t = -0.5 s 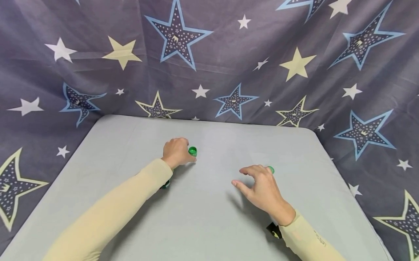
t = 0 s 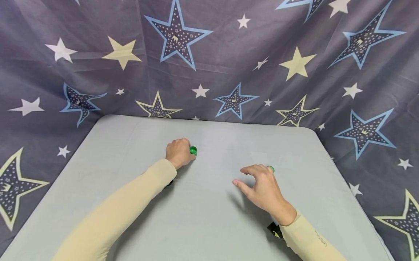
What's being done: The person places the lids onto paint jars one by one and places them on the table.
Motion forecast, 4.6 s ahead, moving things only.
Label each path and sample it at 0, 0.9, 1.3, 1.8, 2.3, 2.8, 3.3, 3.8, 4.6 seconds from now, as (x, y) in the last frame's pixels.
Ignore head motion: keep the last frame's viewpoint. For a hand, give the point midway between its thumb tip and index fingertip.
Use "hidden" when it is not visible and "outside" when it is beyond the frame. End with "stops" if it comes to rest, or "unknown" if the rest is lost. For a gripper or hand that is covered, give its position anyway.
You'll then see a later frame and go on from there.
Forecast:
small green paint jar: (193, 151) (193, 147) (195, 150) (195, 155) (195, 163) (197, 171) (199, 177) (200, 182) (202, 188)
left hand: (188, 155) (189, 150) (191, 153) (192, 159) (192, 167) (194, 175) (196, 180) (196, 185) (199, 190)
right hand: (232, 176) (232, 176) (232, 175) (233, 175) (234, 174) (240, 170) (247, 168) (255, 167) (262, 166)

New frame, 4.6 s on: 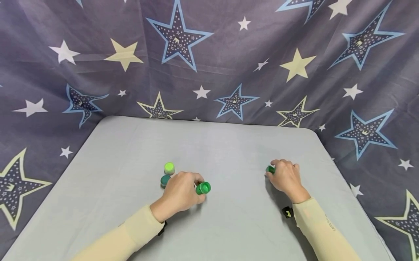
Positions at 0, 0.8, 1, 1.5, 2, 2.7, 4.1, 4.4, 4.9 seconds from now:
green jar lid: (270, 170) (269, 170) (269, 168) (260, 168) (249, 171) (237, 178) (220, 189) (217, 191) (215, 192)
right hand: (263, 167) (263, 168) (262, 167) (253, 168) (242, 172) (229, 179) (213, 190) (210, 191) (208, 194)

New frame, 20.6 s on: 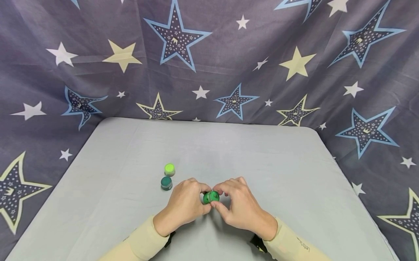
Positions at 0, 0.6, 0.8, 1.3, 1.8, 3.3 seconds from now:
small green paint jar: (207, 198) (207, 198) (207, 198) (207, 198) (206, 193) (194, 194)
green jar lid: (214, 196) (214, 196) (214, 196) (214, 195) (212, 190) (196, 191)
left hand: (207, 199) (207, 199) (207, 199) (206, 198) (204, 193) (187, 193)
right hand: (206, 198) (207, 199) (208, 199) (207, 196) (209, 190) (213, 190)

